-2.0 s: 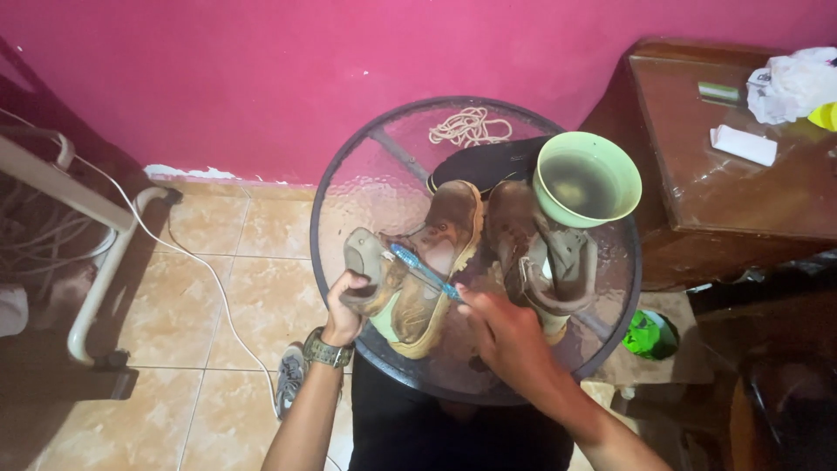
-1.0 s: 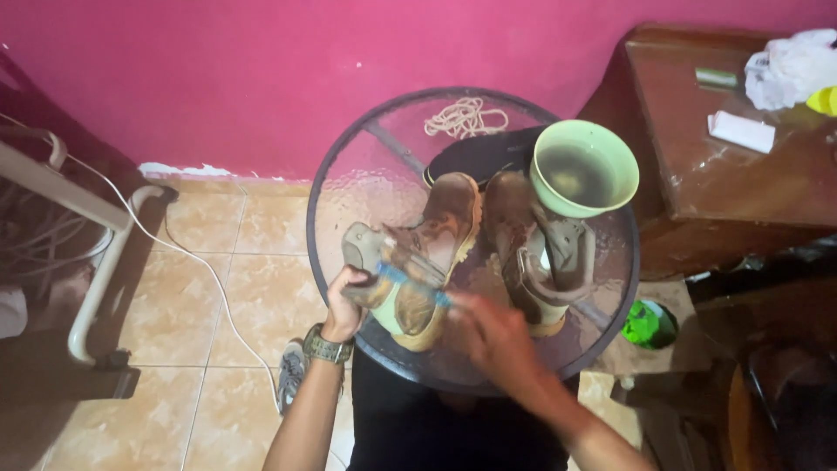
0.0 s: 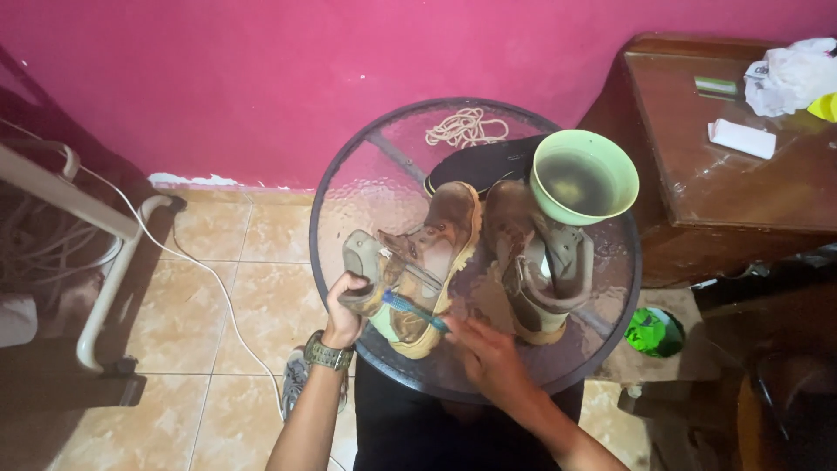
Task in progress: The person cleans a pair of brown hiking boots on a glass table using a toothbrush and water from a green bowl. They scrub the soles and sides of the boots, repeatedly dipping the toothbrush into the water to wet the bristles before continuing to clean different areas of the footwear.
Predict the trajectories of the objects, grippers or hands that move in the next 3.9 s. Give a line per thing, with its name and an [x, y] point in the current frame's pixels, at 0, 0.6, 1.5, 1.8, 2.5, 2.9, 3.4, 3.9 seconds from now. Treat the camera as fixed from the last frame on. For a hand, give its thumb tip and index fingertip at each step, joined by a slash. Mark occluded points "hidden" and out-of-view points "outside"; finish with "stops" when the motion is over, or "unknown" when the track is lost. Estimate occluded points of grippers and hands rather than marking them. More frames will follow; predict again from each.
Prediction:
blue toothbrush: [421, 314] [444, 281] [412, 334] [415, 352] [417, 332] [448, 310] stops
right hand: [451, 342]/[444, 318] [478, 321]/[471, 293] [468, 343]/[444, 331] [488, 358]/[443, 342] [464, 348]/[438, 325] [481, 336]/[475, 327] [477, 337]/[472, 320] [477, 339]/[471, 316]

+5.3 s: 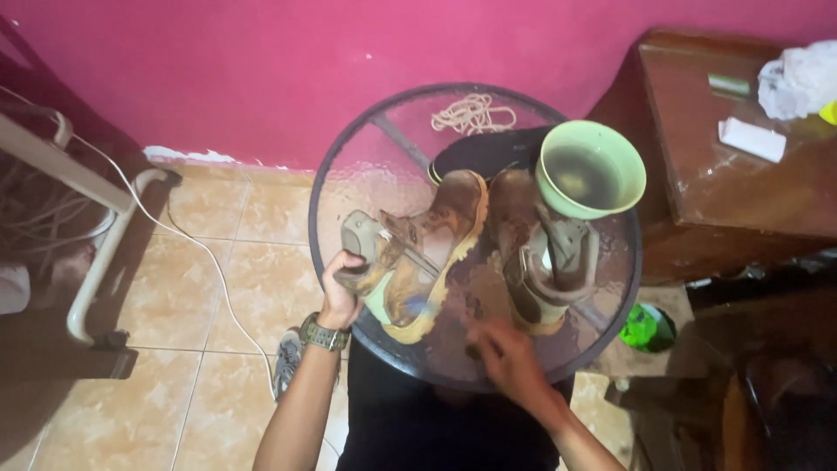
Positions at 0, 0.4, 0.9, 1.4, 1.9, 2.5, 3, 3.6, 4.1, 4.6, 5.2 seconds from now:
brown hiking boot: [418, 255] [414, 251] [410, 250] [406, 252] [406, 251] [406, 251] [402, 245] [412, 252] [411, 253] [412, 253] [408, 259]
blue toothbrush: [443, 318] [435, 335] [430, 342] [436, 339] [446, 342] [467, 310] [427, 330] [447, 283] [440, 282] [431, 267] [609, 169]
left hand: [356, 259]/[358, 259] [353, 252]/[359, 249] [346, 248]/[356, 241] [345, 250]/[354, 243] [345, 249]/[358, 241] [346, 247]/[358, 238] [342, 247]/[342, 251] [352, 248]/[364, 238] [350, 248]/[361, 242] stops
right hand: [471, 339]/[467, 338] [465, 351]/[451, 336] [455, 357]/[446, 350] [453, 355]/[445, 339] [464, 356]/[457, 344] [480, 335]/[477, 324] [446, 337]/[440, 323] [459, 312]/[460, 293] [455, 313]/[453, 294] [451, 296]/[447, 282] [617, 213]/[628, 206]

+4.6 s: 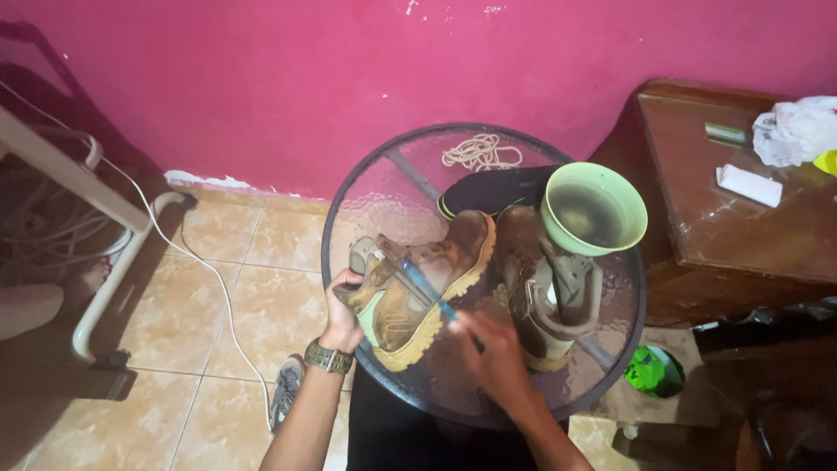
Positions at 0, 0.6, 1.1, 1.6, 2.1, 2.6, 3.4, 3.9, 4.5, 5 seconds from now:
blue toothbrush: [437, 300] [609, 213] [611, 205] [617, 245] [626, 247] [638, 246] [641, 257] [739, 283] [430, 294] [424, 292]
left hand: [360, 276]/[370, 272] [356, 280]/[369, 275] [357, 272]/[368, 267] [355, 277]/[364, 274] [355, 278]/[362, 274] [355, 278]/[364, 274] [358, 275]/[373, 270] [362, 276]/[373, 269] [363, 277]/[357, 282] [365, 284]/[366, 284]
right hand: [456, 329]/[452, 315] [617, 254]/[627, 248] [624, 222]/[622, 218] [626, 264]/[626, 262] [641, 273]/[635, 266] [646, 273]/[646, 264] [652, 282]/[645, 275] [720, 334]/[723, 313] [445, 324]/[443, 296] [445, 322]/[439, 294]

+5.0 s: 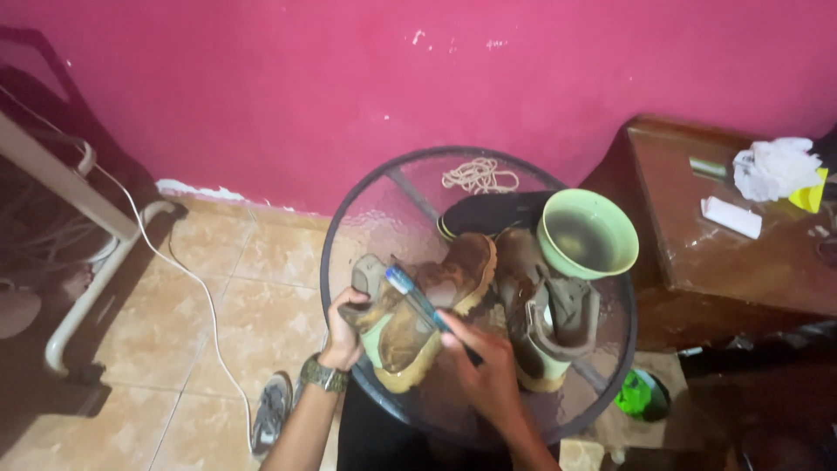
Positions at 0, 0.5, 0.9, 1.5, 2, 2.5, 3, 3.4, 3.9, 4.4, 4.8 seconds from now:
brown hiking boot: [421, 310] [421, 307] [420, 306] [419, 307] [416, 301] [411, 303] [409, 304] [408, 303] [408, 299] [405, 299] [402, 296]
blue toothbrush: [426, 307] [429, 302] [415, 310] [440, 305] [452, 313] [449, 317] [456, 328] [437, 348] [463, 331] [445, 344] [446, 345]
left hand: [363, 298]/[364, 298] [363, 295]/[370, 290] [363, 294]/[370, 292] [363, 295]/[375, 288] [359, 292]/[372, 285] [356, 290]/[367, 286] [355, 287]/[369, 285] [351, 285]/[358, 287] [317, 261]/[375, 255] [298, 274]/[365, 261] [306, 274]/[356, 264]
right hand: [447, 338]/[441, 310] [455, 340]/[449, 313] [444, 345]/[441, 316] [455, 343]/[458, 312] [462, 350]/[467, 324] [465, 356]/[458, 344] [464, 360]/[463, 339] [463, 380]/[452, 362] [473, 360]/[472, 341] [464, 372]/[454, 363] [460, 372]/[452, 362]

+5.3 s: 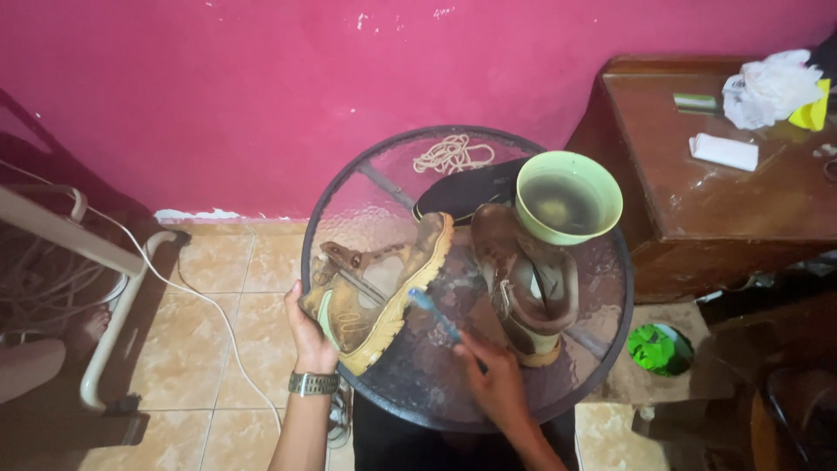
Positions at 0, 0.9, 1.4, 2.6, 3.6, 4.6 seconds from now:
blue toothbrush: [445, 323] [403, 319] [382, 288] [360, 274] [381, 281] [420, 262]
left hand: [298, 282]/[327, 266] [310, 291]/[331, 284] [311, 296]/[327, 265] [315, 294]/[329, 261] [311, 294]/[330, 268] [316, 304]/[332, 262]
right hand: [457, 352]/[456, 334] [426, 351]/[420, 331] [400, 318]/[410, 307] [390, 302]/[372, 275] [409, 310]/[397, 279] [443, 294]/[427, 274]

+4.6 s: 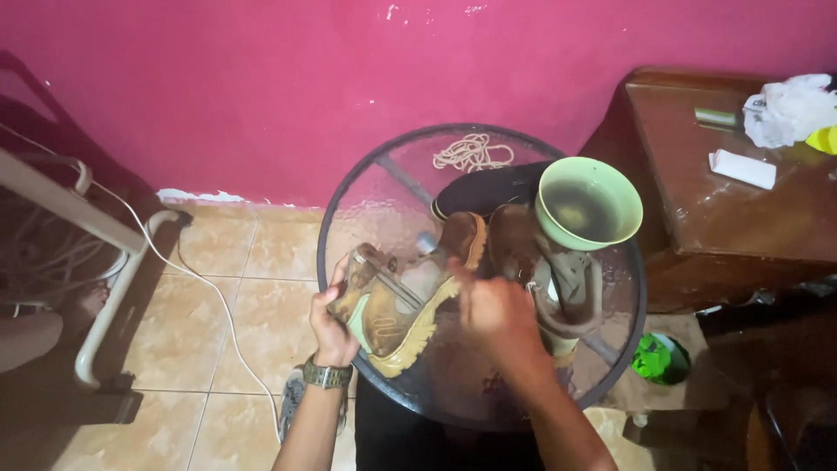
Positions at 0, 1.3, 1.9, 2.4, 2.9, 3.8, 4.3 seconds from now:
blue toothbrush: [441, 258] [454, 286] [448, 311] [460, 305] [472, 299] [481, 280] [495, 286]
left hand: [334, 294]/[350, 252] [295, 269]/[358, 248] [294, 274]/[349, 252] [306, 283]/[352, 258] [316, 274]/[353, 259] [336, 281]/[358, 265] [326, 285]/[351, 275]
right hand: [463, 291]/[447, 270] [479, 331]/[468, 295] [474, 352]/[462, 318] [488, 349]/[474, 310] [488, 332]/[483, 303] [493, 322]/[488, 292] [507, 333]/[505, 295]

